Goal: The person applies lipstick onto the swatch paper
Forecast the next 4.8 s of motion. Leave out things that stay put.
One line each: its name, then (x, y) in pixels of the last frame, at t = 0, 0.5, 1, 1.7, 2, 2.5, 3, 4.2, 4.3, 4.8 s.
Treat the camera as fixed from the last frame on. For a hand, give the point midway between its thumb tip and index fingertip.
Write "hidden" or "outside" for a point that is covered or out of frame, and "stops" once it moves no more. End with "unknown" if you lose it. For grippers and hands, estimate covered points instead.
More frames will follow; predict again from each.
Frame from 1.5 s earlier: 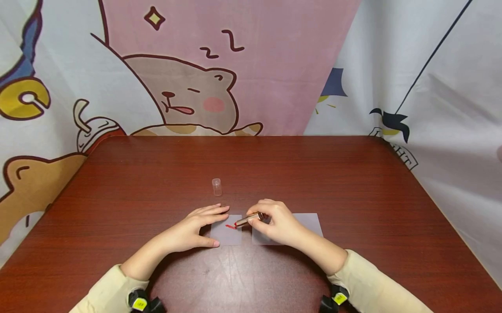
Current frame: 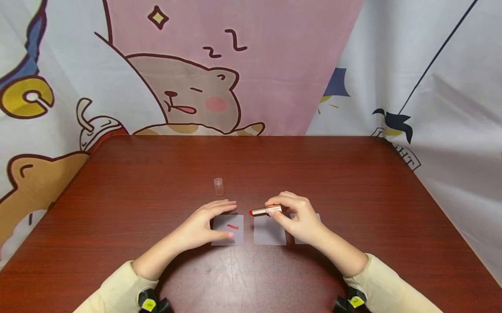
red lipstick in gold tube: (266, 210) (277, 210) (286, 211) (283, 216) (282, 217) (282, 218) (281, 221) (280, 222) (280, 222) (286, 226)
left hand: (240, 221) (256, 222) (265, 225) (268, 227) unknown
right hand: (273, 211) (284, 209) (293, 211) (291, 216) (290, 218) (287, 220) (286, 222) (284, 224) (285, 224) (289, 228)

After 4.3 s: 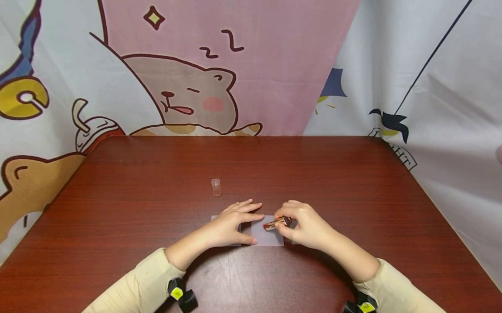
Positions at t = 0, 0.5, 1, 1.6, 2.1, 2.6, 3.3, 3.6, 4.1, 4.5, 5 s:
red lipstick in gold tube: (278, 223) (283, 226) (285, 229) (288, 224) (291, 220) (296, 217) (309, 216) (316, 215) (322, 215) stops
right hand: (282, 225) (286, 228) (289, 230) (296, 225) (297, 220) (302, 217) (317, 215) (324, 215) (330, 215) stops

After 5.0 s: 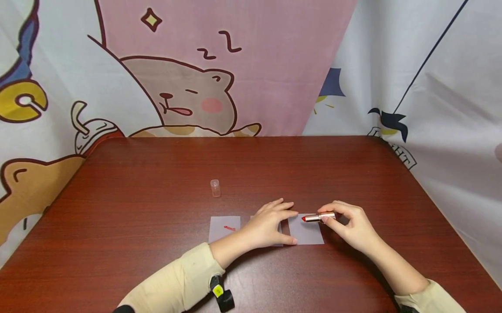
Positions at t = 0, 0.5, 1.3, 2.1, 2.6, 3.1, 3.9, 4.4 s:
red lipstick in gold tube: (318, 217) (317, 219) (314, 221) (316, 223) (318, 223) (322, 226) (327, 226) (328, 220)
right hand: (327, 217) (324, 219) (322, 220) (319, 224) (321, 226) (325, 228) (331, 226) (337, 218)

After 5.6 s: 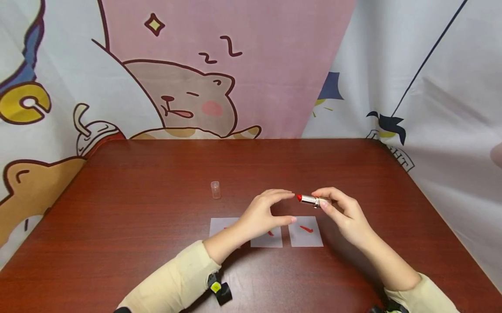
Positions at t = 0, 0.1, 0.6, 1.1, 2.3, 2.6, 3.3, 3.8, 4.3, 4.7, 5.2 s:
red lipstick in gold tube: (312, 201) (311, 198) (296, 190) (284, 184) (278, 184) stops
left hand: (301, 208) (300, 204) (295, 191) (287, 184) (280, 184) stops
right hand: (323, 200) (321, 197) (309, 189) (298, 183) (291, 186) (290, 187) (289, 189) stops

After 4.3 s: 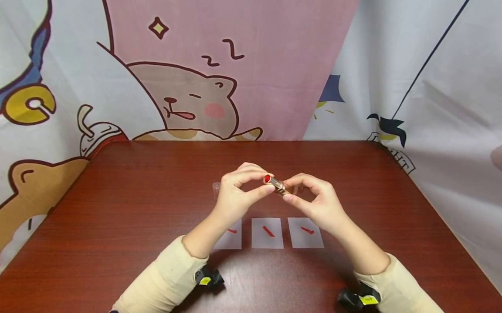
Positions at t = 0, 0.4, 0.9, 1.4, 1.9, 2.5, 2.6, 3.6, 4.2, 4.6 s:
left hand: (279, 184) (279, 184) (278, 184) (279, 185) (279, 185) (279, 185) (280, 185) (279, 184) (264, 171) (242, 159)

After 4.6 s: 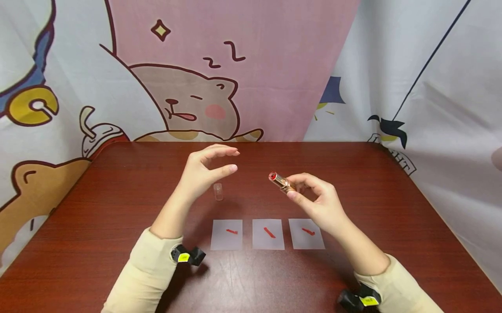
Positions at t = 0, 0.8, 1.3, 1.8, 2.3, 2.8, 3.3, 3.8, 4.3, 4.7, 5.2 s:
clear plastic lipstick cap: (218, 192) (218, 192) (218, 192) (218, 192) (219, 192) (219, 192) (219, 183) (222, 175) (226, 171) (231, 169) (238, 171)
left hand: (243, 160) (230, 167) (227, 176) (225, 184) (226, 190) (226, 190) (226, 179) (227, 170) (231, 164) (235, 163) (242, 165)

